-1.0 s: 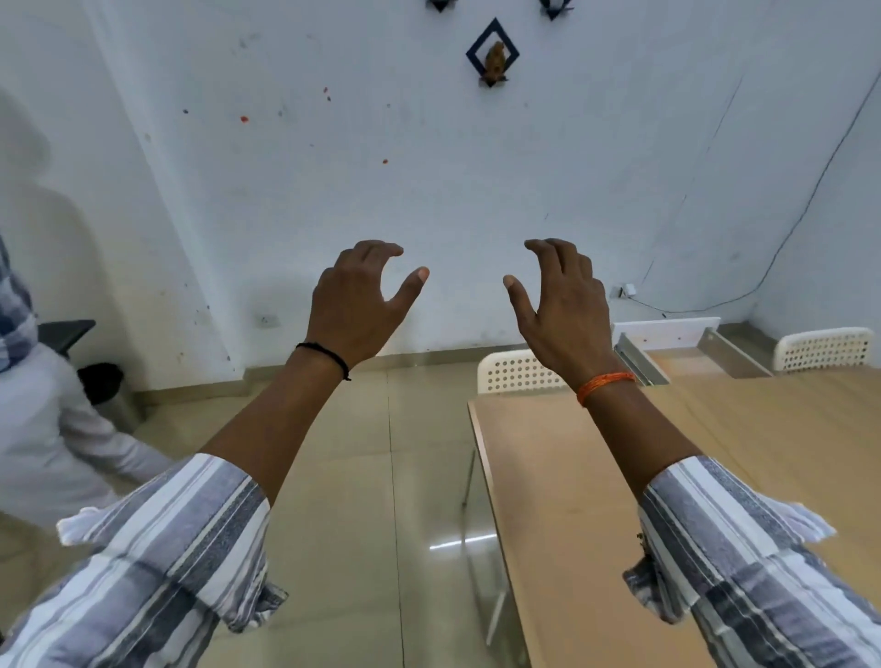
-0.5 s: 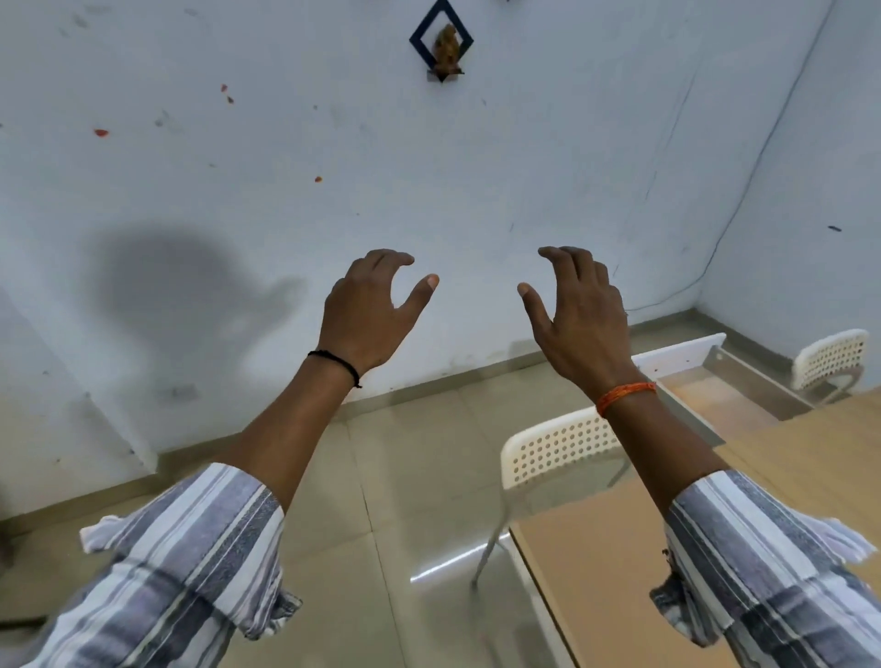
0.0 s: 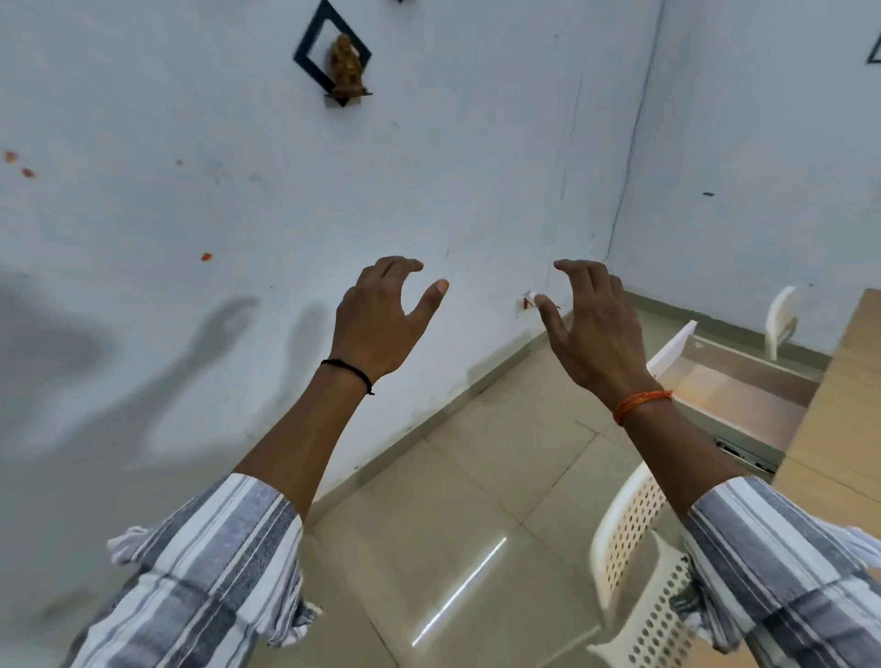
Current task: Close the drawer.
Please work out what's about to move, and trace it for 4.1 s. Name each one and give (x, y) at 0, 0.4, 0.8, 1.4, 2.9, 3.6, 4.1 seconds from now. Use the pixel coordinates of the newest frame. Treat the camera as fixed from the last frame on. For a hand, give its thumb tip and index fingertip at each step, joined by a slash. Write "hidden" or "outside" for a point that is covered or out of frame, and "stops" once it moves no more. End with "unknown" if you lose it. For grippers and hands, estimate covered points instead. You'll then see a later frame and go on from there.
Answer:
white drawer with metal handle: (727, 397) (727, 397) (727, 397) (727, 397) (713, 393) (770, 417) (789, 435)
left hand: (438, 281)/(420, 270) (487, 208)/(477, 204) (553, 176)/(550, 175) (649, 183)/(657, 187) (701, 323)/(699, 330) (775, 334)/(769, 352) (827, 350)/(817, 370)
right hand: (541, 296)/(559, 267) (554, 220)/(571, 203) (600, 193)/(617, 180) (669, 204)/(691, 201) (658, 358)/(639, 379) (749, 393)/(737, 414) (804, 421)/(803, 434)

